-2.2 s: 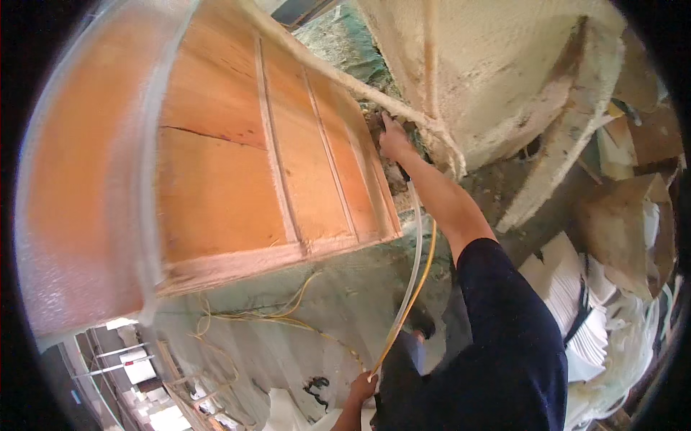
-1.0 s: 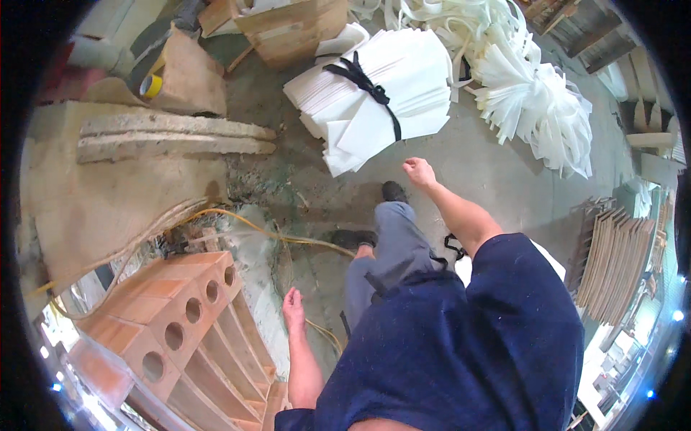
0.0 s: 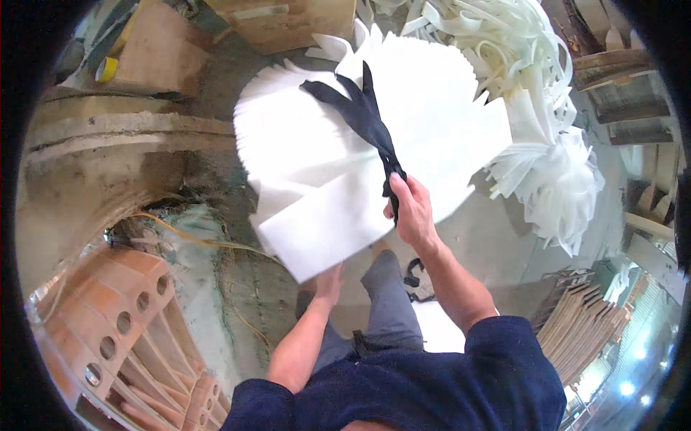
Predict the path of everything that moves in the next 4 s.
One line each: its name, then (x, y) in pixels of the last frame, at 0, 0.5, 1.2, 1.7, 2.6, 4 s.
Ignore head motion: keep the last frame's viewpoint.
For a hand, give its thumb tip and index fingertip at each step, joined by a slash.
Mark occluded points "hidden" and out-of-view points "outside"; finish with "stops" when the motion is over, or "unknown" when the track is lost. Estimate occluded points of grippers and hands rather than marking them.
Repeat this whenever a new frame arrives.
large bundle of white foam sheets: (362, 151) (345, 188) (339, 91) stops
black fabric strap: (378, 135) (348, 134) (326, 83) (347, 60) (342, 77) (440, 165)
left hand: (337, 258)/(334, 255) (324, 256)/(305, 254) (337, 111)/(307, 99) (337, 113)/(305, 94) (334, 104)/(303, 80) (331, 104)/(304, 81)
right hand: (394, 173)/(384, 186) (346, 150)/(340, 169) (339, 87)/(340, 87) (417, 18)/(415, 25) (417, 203)/(420, 213) (474, 232)/(477, 230)

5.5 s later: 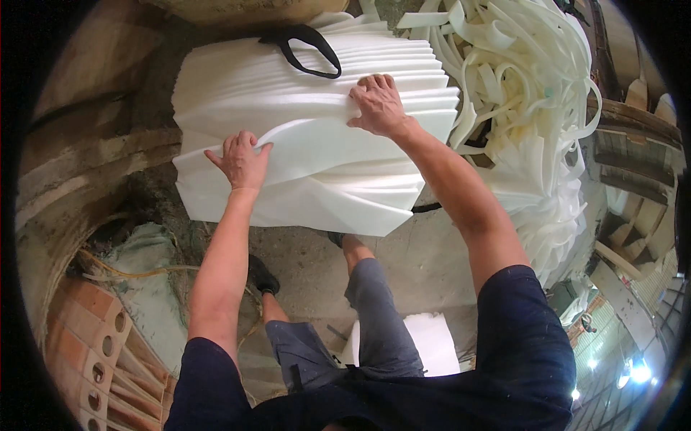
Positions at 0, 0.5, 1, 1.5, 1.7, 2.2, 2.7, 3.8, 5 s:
small stack of white foam sheets: (313, 135) (311, 137) (314, 164) (229, 362) outside hidden hidden outside outside
left hand: (267, 148)/(253, 145) (266, 156)/(254, 152) (252, 205)/(217, 203) (196, 355)/(212, 302) (194, 414)/(193, 366) unknown
right hand: (353, 123)/(356, 96) (352, 128)/(352, 100) (349, 186)/(346, 152) outside/(238, 428) outside unknown

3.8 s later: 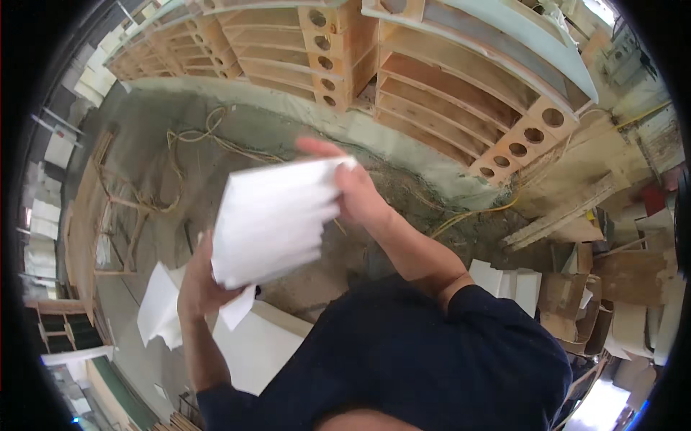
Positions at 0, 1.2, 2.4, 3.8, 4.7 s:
small stack of white foam sheets: (275, 221) (231, 70) (254, 18) (265, 1) outside
white foam strip: hidden (285, 40) (358, 46) (364, 3) (365, 4)
left hand: (244, 283)/(223, 225) (253, 72)/(264, 75) (299, 38)/(312, 30) (317, 1)/outside outside
right hand: (332, 165)/(300, 146) (295, 38)/(299, 35) (433, 5)/(449, 1) (422, 14)/(430, 18) (416, 34)/(412, 34)

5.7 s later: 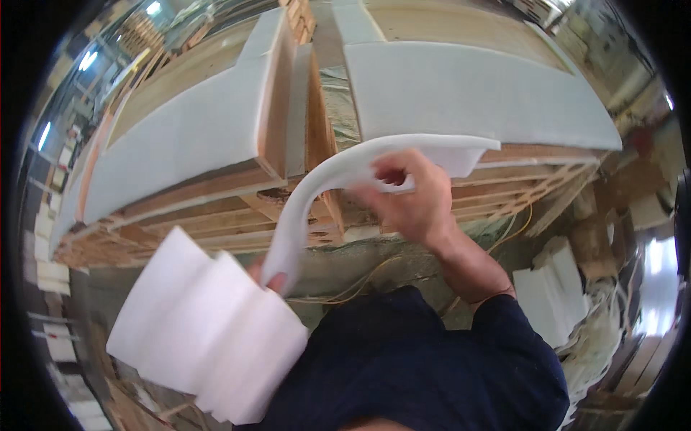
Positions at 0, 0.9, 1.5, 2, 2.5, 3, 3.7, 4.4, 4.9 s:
small stack of white foam sheets: (211, 329) (258, 356) (249, 315) (303, 253) (319, 233) (357, 236) (351, 210) (374, 224) (381, 216)
white foam strip: (340, 172) (348, 199) (389, 137) (352, 131) (355, 125) (359, 95) (354, 98) (368, 118) (363, 103)
left hand: (251, 272)/(233, 252) (295, 281)/(281, 272) (303, 250)/(269, 214) (301, 234)/(276, 204) (365, 133)/(334, 98) (370, 127)/(348, 89) (358, 104)/(342, 73) (359, 85)/(344, 75) (363, 87)/(338, 77)
right hand: (351, 181)/(369, 169) (288, 318)/(270, 261) outside (307, 10)/outside (296, 36)/(300, 35) (310, 34)/(306, 31) (316, 37)/(319, 37) (328, 23)/(321, 20) (313, 18)/(314, 13)

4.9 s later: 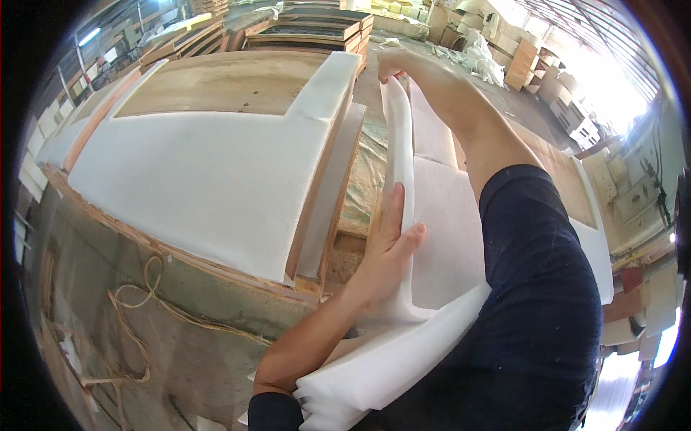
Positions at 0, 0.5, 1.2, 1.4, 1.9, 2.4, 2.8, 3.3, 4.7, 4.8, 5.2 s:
small stack of white foam sheets: (389, 361) (389, 357) (387, 361) (384, 363) (391, 374) (288, 364) (280, 370) (277, 354) (118, 418) (115, 412) (78, 340)
white foam strip: (399, 205) (401, 196) (411, 235) (407, 231) (415, 246) (390, 229) (409, 265) (387, 264) (301, 299) stops
left hand: (423, 227)/(394, 186) (418, 227)/(399, 191) (394, 224)/(394, 206) (383, 229)/(386, 215) (384, 237)/(385, 222) (366, 291)/(371, 269) (359, 299)/(361, 271) (381, 305)/(381, 284) unknown
right hand: (385, 82)/(387, 75) (401, 82)/(407, 74) (381, 200)/(404, 176) (356, 184)/(377, 164) (383, 180)/(399, 162) (387, 313)/(394, 297) (372, 359)/(377, 347) (425, 305)/(421, 306) (118, 413)/(114, 413) (115, 409)/(112, 408) (81, 341)/(80, 341)

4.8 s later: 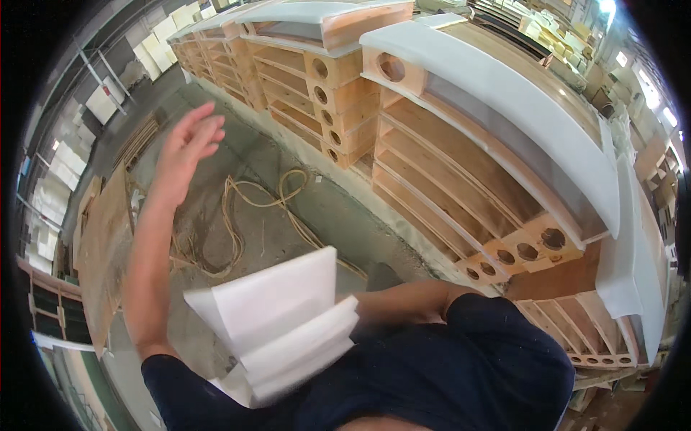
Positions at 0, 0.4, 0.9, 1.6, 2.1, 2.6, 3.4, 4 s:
small stack of white foam sheets: (283, 321) (264, 200) (225, 168) (201, 125) (211, 131) (199, 131) (193, 149) (208, 136)
white foam strip: hidden hidden (241, 130) (295, 43) (319, 64) (262, 55) (273, 84) (311, 55)
left hand: (213, 122)/(217, 108) (353, 115)/(353, 97) (319, 102)/(331, 85) (271, 84)/(285, 84) (280, 90)/(306, 84) (247, 74)/(266, 69) (214, 75)/(228, 69) (237, 67)/(249, 58)
right hand: (302, 317)/(269, 312) (259, 204)/(242, 204) (256, 136)/(263, 129) outside outside (271, 82)/(294, 41) (381, 154)/(387, 154) (430, 87)/(444, 92)

